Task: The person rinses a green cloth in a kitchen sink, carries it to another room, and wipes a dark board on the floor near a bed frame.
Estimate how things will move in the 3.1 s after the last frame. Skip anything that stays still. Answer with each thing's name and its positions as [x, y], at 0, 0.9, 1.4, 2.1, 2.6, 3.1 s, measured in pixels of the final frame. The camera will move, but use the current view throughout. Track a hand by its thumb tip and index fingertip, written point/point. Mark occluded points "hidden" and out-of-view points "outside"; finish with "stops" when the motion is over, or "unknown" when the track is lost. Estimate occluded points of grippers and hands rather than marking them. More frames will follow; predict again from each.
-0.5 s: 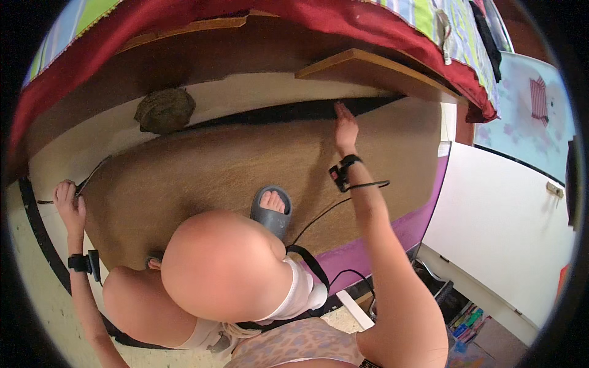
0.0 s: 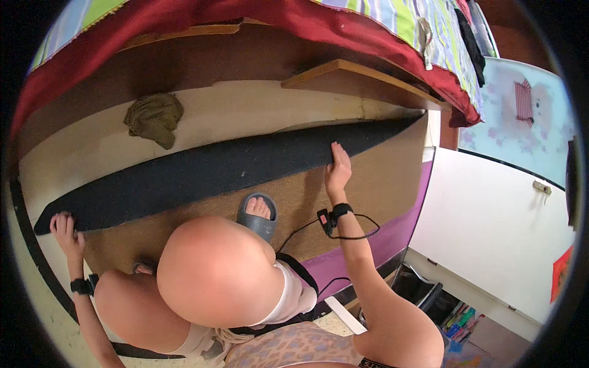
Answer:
brown mat with black backing: [244, 189] [199, 214] [191, 212] [198, 217] [197, 218] [204, 216]
olive green cloth: [155, 118] [155, 118] [155, 118] [183, 110] [261, 104] [227, 110]
left hand: [70, 231]/[65, 216] [96, 242]/[95, 229] [122, 190]/[112, 170] [141, 228]/[124, 198] stops
right hand: [331, 165]/[334, 144] [310, 231]/[310, 214] [207, 127]/[202, 111] [171, 131]/[155, 118] [248, 112]/[238, 94] [208, 105]/[222, 84]

